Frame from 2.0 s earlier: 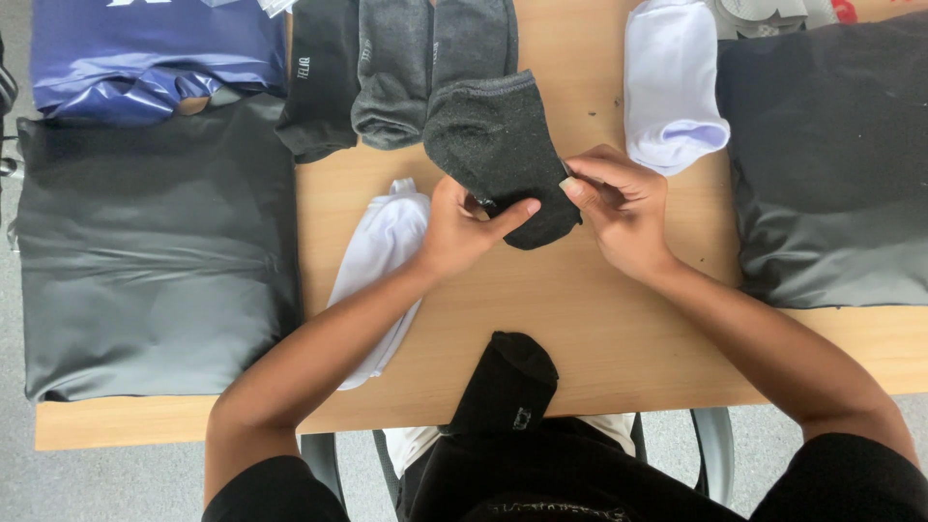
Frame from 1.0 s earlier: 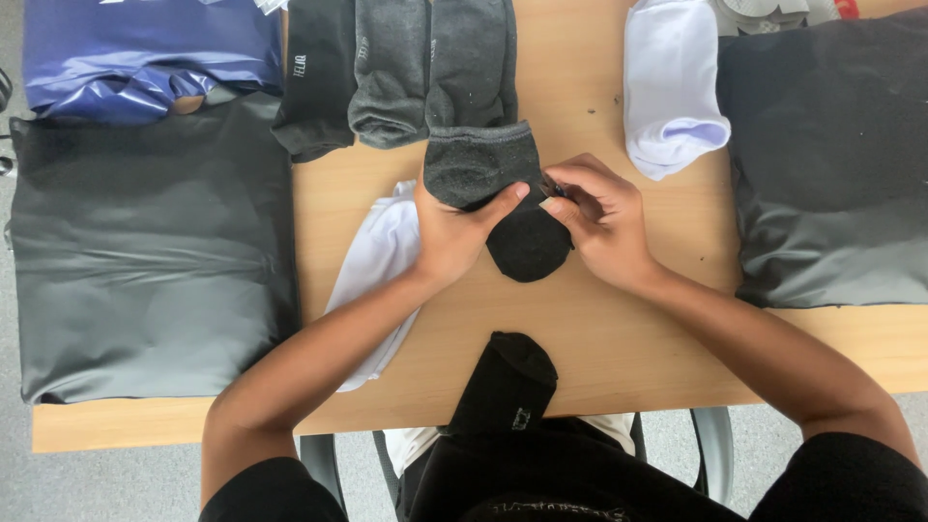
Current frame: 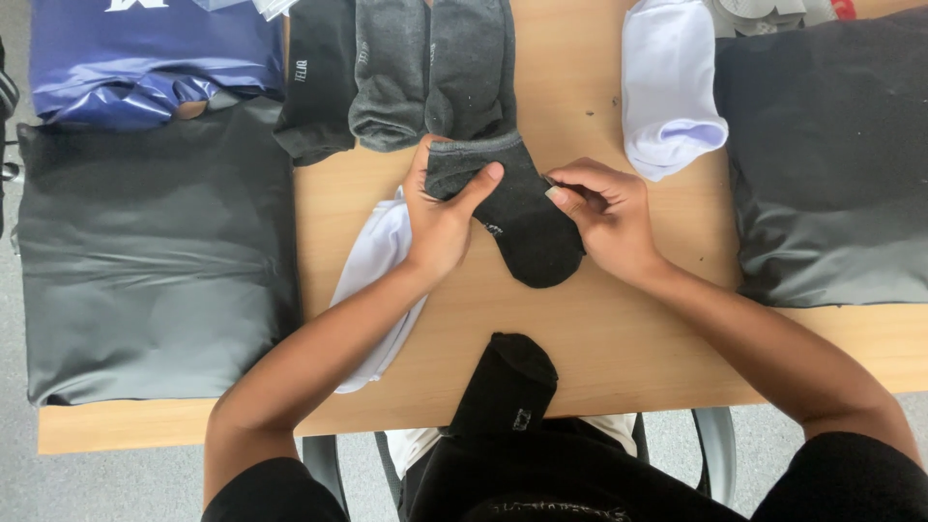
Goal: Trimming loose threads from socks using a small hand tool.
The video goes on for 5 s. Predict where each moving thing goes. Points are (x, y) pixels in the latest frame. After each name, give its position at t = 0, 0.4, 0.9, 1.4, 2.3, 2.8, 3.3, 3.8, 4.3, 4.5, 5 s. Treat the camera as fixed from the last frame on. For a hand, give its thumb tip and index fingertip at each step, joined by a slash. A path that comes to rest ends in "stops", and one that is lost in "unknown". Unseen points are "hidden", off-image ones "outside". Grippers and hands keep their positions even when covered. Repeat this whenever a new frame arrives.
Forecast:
black ankle sock with grey toe: (510, 207) (520, 218) (523, 222) (523, 224) (532, 242) (532, 243) (533, 244) (536, 240) (538, 247) stops
small dark thread snips: (568, 188) (565, 185) (569, 186) (571, 185) (560, 200) (568, 203) (570, 207) (587, 185) (575, 200) stops
left hand: (496, 167)/(468, 158) (522, 174)/(495, 172) (529, 184)/(511, 174) (529, 184)/(511, 174) (534, 196)/(532, 188) (538, 200)/(539, 191) (539, 205)/(539, 194) (517, 183)/(527, 206) (530, 188)/(545, 200) stops
right hand: (551, 188)/(543, 182) (547, 189)/(541, 172) (551, 187)/(544, 170) (549, 187)/(546, 179) (544, 199)/(542, 173) (551, 195)/(541, 176) (545, 200)/(538, 186) (564, 174)/(558, 164) (548, 196)/(548, 175) stops

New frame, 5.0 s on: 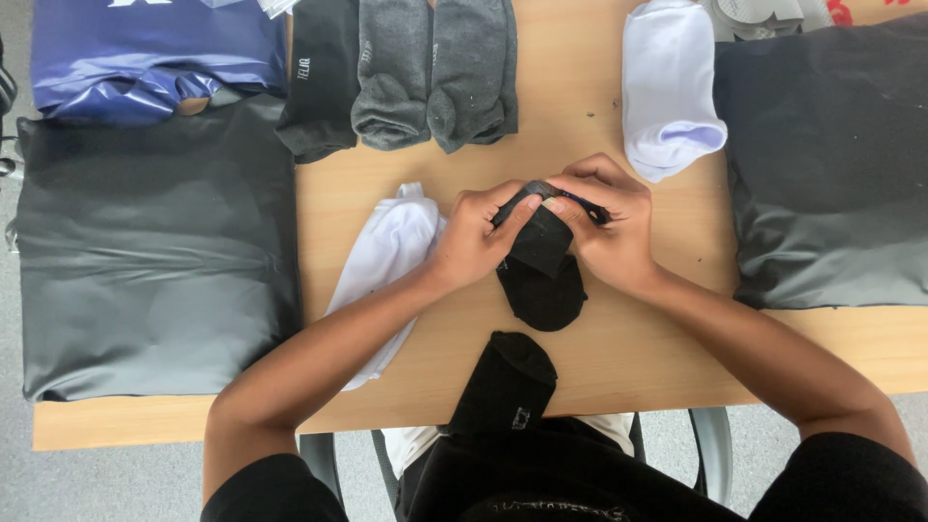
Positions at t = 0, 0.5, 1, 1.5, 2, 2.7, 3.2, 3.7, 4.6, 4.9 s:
black ankle sock with grey toe: (541, 249) (519, 259) (518, 258) (518, 258) (520, 241) (515, 247) stops
small dark thread snips: (580, 203) (573, 196) (567, 199) (585, 187) (600, 171) (580, 194) (592, 189) (580, 194) stops
left hand: (533, 189)/(549, 200) (531, 194)/(543, 197) (528, 197)/(539, 194) (527, 198)/(542, 187) (524, 186)/(526, 191) (526, 185)/(535, 195) (533, 190)/(540, 188) (528, 192)/(537, 189) (529, 206)/(513, 184) (530, 207)/(514, 184)
right hand: (548, 194)/(545, 178) (546, 192)/(546, 171) (544, 193)/(542, 176) (558, 175)/(558, 163) (568, 163)/(573, 157) (547, 187)/(538, 182) (556, 174)/(551, 185) (548, 184)/(543, 184) (545, 191)/(544, 187) (545, 194)/(543, 189)

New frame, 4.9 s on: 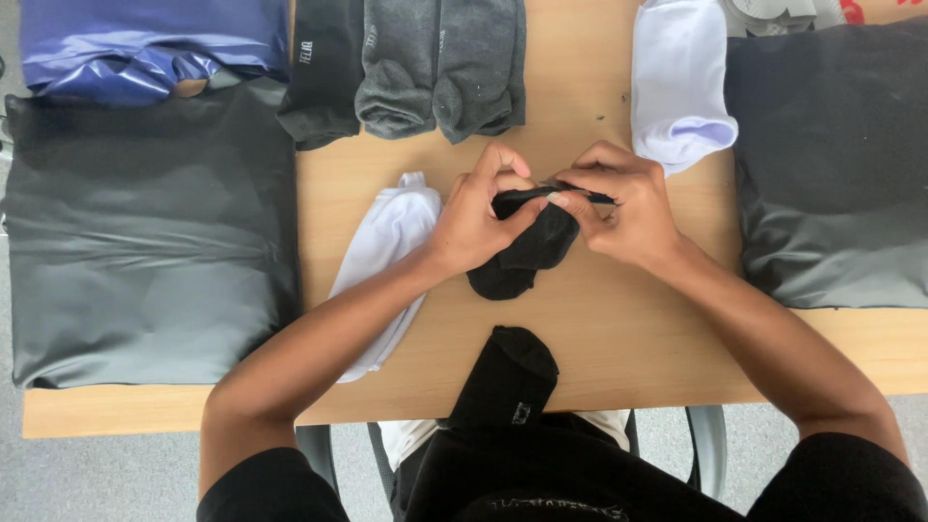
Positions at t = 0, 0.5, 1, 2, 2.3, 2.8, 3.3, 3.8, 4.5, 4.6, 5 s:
black ankle sock with grey toe: (525, 242) (526, 243) (528, 245) (509, 169) stops
small dark thread snips: (583, 193) (581, 195) (576, 193) (592, 168) (570, 174) (567, 181) stops
left hand: (537, 200)/(522, 176) (537, 202)/(522, 176) (538, 202)/(524, 176) (527, 158)/(504, 139) (530, 166)/(512, 144) (525, 169)/(510, 146) (526, 169)/(510, 149) (528, 169)/(512, 150) (524, 168)/(507, 148) stops
right hand: (553, 187)/(551, 182) (553, 190)/(556, 191) (537, 206)/(548, 171) (575, 159)/(576, 143) (555, 176)/(554, 160) (552, 184)/(549, 172) (554, 187)/(547, 177) (558, 185)/(556, 178) (552, 192)/(549, 181) stops

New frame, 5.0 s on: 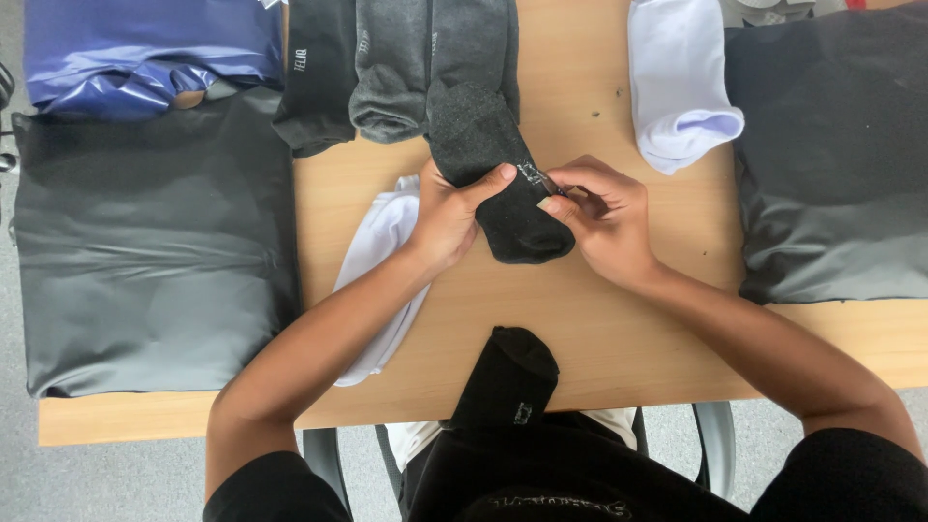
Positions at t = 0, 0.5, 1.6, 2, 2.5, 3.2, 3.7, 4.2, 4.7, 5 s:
black ankle sock with grey toe: (499, 175) (499, 175) (505, 178) (523, 202) (532, 226) (536, 234) (533, 236) (522, 252) stops
small dark thread snips: (563, 188) (563, 186) (577, 178) (570, 171) (576, 178) (584, 173) (583, 181) (580, 186) (588, 182) (592, 177)
left hand: (517, 169)/(498, 151) (516, 169)/(499, 151) (523, 174)/(503, 154) (523, 170)/(508, 189) (542, 187)/(535, 176) (552, 195)/(546, 180) (548, 193)/(538, 192) (533, 182)/(508, 224) (533, 189)/(499, 227) (534, 190)/(499, 226)
right hand: (545, 194)/(543, 181) (545, 192)/(546, 174) (562, 180)/(563, 166) (560, 172)/(556, 155) (559, 180)/(556, 165) (567, 172)/(566, 151) (563, 176)/(561, 161) (555, 181)/(556, 162) (561, 173)/(561, 161) (566, 168)/(566, 157)

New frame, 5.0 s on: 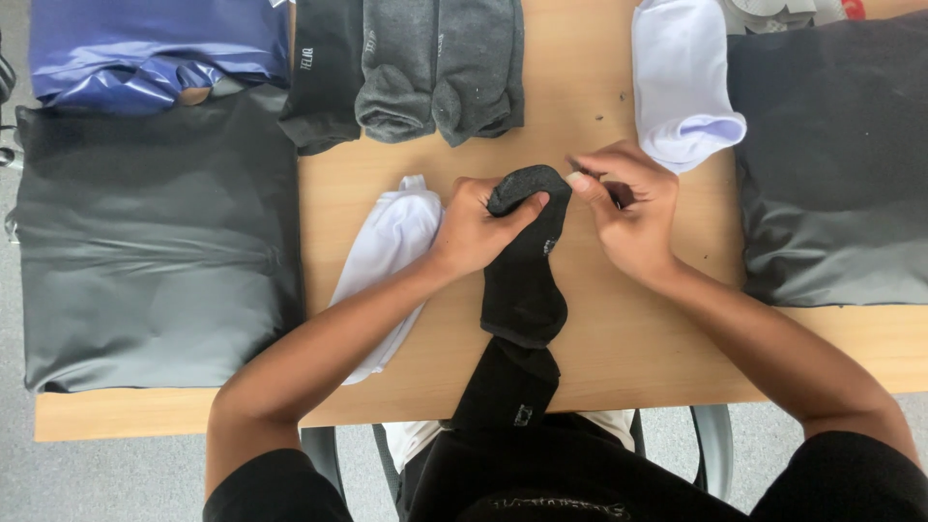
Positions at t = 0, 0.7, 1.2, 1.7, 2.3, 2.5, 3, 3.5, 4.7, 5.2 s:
small dark thread snips: (596, 178) (591, 193) (602, 174) (568, 202) (560, 205) (561, 205) (581, 184) (577, 189) stops
left hand: (538, 191)/(503, 227) (539, 176)/(513, 218) (536, 174)/(539, 184) (536, 178)/(519, 215) (539, 185)/(508, 227) (542, 185)/(513, 225) (522, 172)/(519, 203) (522, 169)/(531, 187) (524, 171)/(524, 199) (518, 164)/(515, 201)
right hand: (570, 169)/(570, 159) (557, 181)/(562, 170) (579, 159)/(580, 152) (550, 197)/(548, 174) (550, 198)/(546, 178) (547, 202)/(545, 180) (556, 178)/(561, 153) (554, 185)/(559, 159) (558, 183)/(552, 171) (553, 187)/(553, 165)

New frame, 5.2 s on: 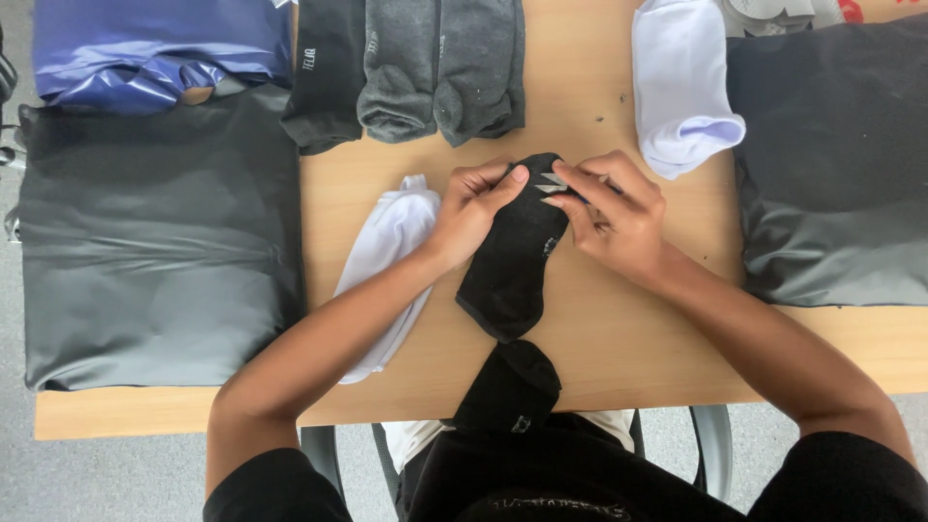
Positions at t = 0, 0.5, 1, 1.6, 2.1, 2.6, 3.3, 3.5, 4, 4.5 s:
left hand: (518, 163)/(515, 200) (517, 162)/(517, 195) (515, 165)/(520, 192) (512, 164)/(516, 193) (516, 165)/(521, 193) (524, 168)/(522, 201) (534, 180)/(552, 172) (534, 181)/(552, 174) stops
right hand: (553, 186)/(554, 164) (554, 189)/(556, 169) (557, 190)/(555, 169) (559, 184)/(566, 159) (560, 184)/(561, 165) (559, 183)/(565, 159) (571, 176)/(568, 161) (564, 181)/(568, 158) stops

